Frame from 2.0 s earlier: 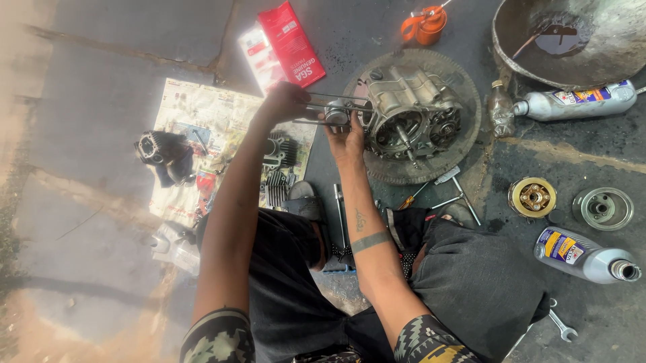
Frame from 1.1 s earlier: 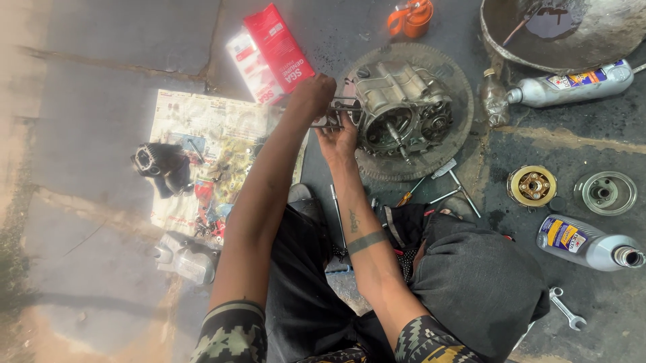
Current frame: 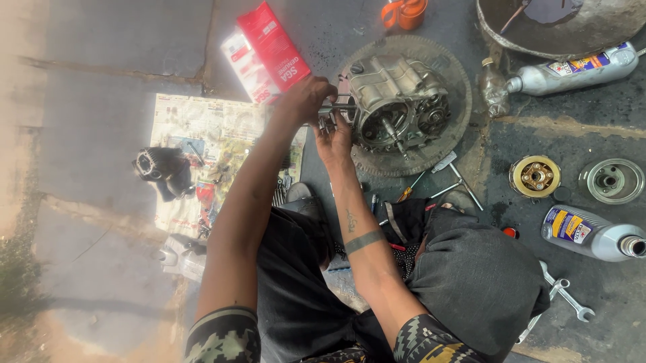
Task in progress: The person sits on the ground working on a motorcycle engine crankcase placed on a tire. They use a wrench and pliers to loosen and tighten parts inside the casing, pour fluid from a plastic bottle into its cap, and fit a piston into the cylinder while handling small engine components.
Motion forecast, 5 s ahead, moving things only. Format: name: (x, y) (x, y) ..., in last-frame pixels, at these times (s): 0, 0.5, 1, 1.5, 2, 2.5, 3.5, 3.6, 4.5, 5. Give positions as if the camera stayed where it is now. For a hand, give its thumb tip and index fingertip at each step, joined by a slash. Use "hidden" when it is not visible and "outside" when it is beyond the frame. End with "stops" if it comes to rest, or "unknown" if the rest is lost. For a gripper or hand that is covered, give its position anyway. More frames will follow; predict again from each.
silver piston: (327, 113) (322, 114) (322, 102) (331, 103) (329, 103) (333, 109) (341, 115) stops
left hand: (316, 123)/(331, 101) (316, 117)/(330, 99) (327, 115)/(340, 90) (331, 113)/(342, 88) (322, 114)/(344, 89) (327, 115)/(351, 97) (337, 120)/(361, 104) (338, 124)/(362, 104) (328, 123)/(355, 106) (332, 125)/(353, 106)
right hand: (338, 110)/(331, 106) (336, 114)/(333, 111) (338, 112)/(337, 107) (346, 116)/(342, 107) (327, 123)/(336, 101) (331, 123)/(338, 103) (340, 126)/(348, 111) (338, 125)/(340, 120) (329, 122)/(348, 120) (330, 121)/(334, 114)

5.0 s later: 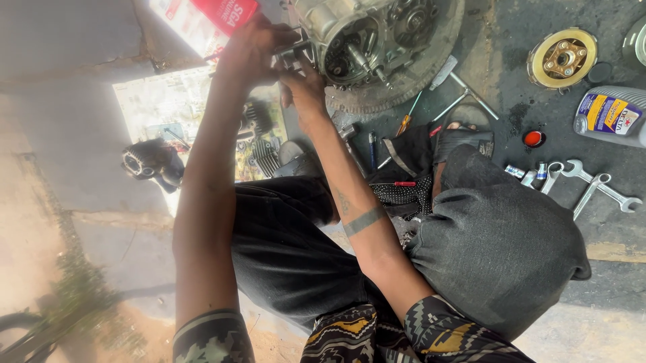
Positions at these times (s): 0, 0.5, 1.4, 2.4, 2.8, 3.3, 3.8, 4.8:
left hand: (282, 70)/(295, 39) (281, 69)/(299, 40) (278, 71)/(292, 41) (286, 71)/(289, 52) (292, 80)/(287, 52) (290, 68)/(287, 48) (289, 84)/(288, 51) (282, 69)/(286, 46)
right hand: (275, 69)/(280, 57) (284, 70)/(285, 51) (276, 74)/(289, 50) (281, 78)/(294, 50) (287, 75)/(288, 61) (288, 77)/(287, 74) (283, 70)/(280, 73) (284, 66)/(284, 88)

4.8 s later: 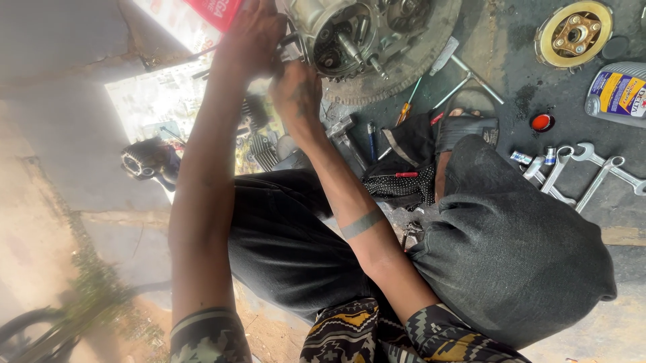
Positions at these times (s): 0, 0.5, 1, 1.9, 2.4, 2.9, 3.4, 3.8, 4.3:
silver piston: hidden hidden hidden (283, 53) (266, 52) (268, 48) (270, 43) (277, 43) (278, 49)
left hand: (274, 63)/(277, 38) (275, 57)/(274, 32) (276, 58)/(277, 40) (282, 65)/(290, 30) (271, 48)/(285, 23) (267, 45)/(285, 29) (275, 41)/(286, 26) (278, 48)/(291, 30) (282, 50)/(289, 30)
right hand: (275, 60)/(277, 83) (274, 68)/(280, 62) (275, 64)/(274, 40) (271, 70)/(277, 39) (258, 74)/(277, 47) (262, 70)/(262, 56) (266, 62)/(262, 58) (273, 59)/(269, 59) (273, 63)/(268, 65)

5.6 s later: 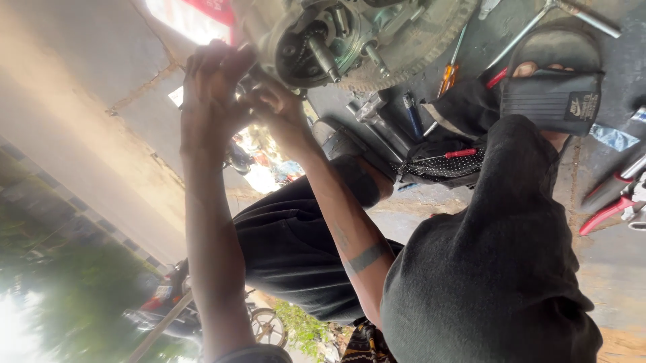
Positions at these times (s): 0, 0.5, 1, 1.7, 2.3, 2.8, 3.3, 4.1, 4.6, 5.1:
silver piston: (247, 84) (230, 72) (237, 55) hidden hidden hidden hidden hidden hidden hidden
red-handled pliers: (618, 207) (618, 207) (618, 207) (547, 291) hidden (232, 167) (234, 160) (205, 188) (216, 163) (207, 197)
left hand: (258, 86)/(249, 63) (235, 68)/(246, 44) (237, 52)/(253, 21) (251, 63)/outside (226, 3)/outside outside outside (225, 13)/outside (232, 27)/outside (223, 18)/outside
right hand: (247, 98)/(248, 68) (239, 103)/(264, 68) unknown

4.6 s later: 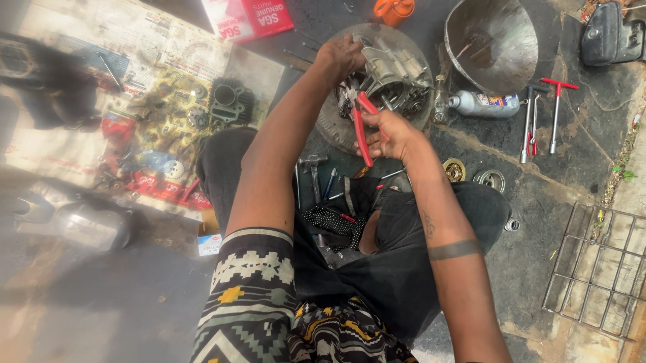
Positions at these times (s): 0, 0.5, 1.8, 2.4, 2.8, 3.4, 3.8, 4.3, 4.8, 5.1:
red-handled pliers: (359, 113) (364, 121) (361, 110) (362, 131) (331, 222) (321, 228) stops
orange-handled screwdriver: (363, 169) (363, 169) (363, 169) (363, 169) (363, 169) (363, 169) (369, 169) (352, 192) (370, 129) (354, 124)
left hand: (340, 74)/(360, 58) (343, 68)/(356, 59) (341, 69)/(355, 56) (330, 75)/(350, 61) (320, 143)/(323, 134) (324, 215)/(321, 204) (323, 207)/(323, 201) (334, 149)/(334, 145) (332, 91)/(309, 85) (319, 76)/(325, 78)
right hand: (364, 116)/(360, 124) (369, 123)/(362, 128) (354, 121)/(352, 120) (351, 137)/(352, 130) (324, 216)/(331, 219) (339, 185)/(349, 175) (356, 177)/(366, 180) (341, 200)/(342, 199) (369, 155)/(379, 131) (355, 148)/(365, 129)

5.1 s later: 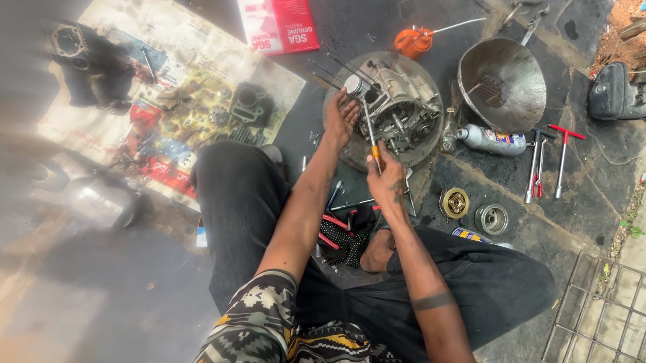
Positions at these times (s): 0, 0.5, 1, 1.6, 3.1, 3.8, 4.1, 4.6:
silver piston: (355, 86) (354, 86) (352, 88) (345, 95) (350, 92) (351, 93) (359, 104) (359, 104)
orange-handled screwdriver: (371, 136) (365, 132) (364, 130) (361, 123) (359, 131) (364, 172) (371, 215) (390, 223)
left hand: (342, 91)/(346, 95) (345, 77)/(359, 92) (346, 78)/(357, 99) (347, 95)/(357, 112) (346, 83)/(358, 100) (351, 96)/(361, 106) (357, 122)/(342, 123) (356, 222)/(353, 207)
right hand: (370, 157)/(381, 141) (364, 153)/(375, 138) (364, 149)/(371, 135) (363, 149)/(371, 135) (360, 150)/(367, 139) (369, 187)/(371, 174) (371, 223)/(372, 220) (344, 237)/(346, 221)

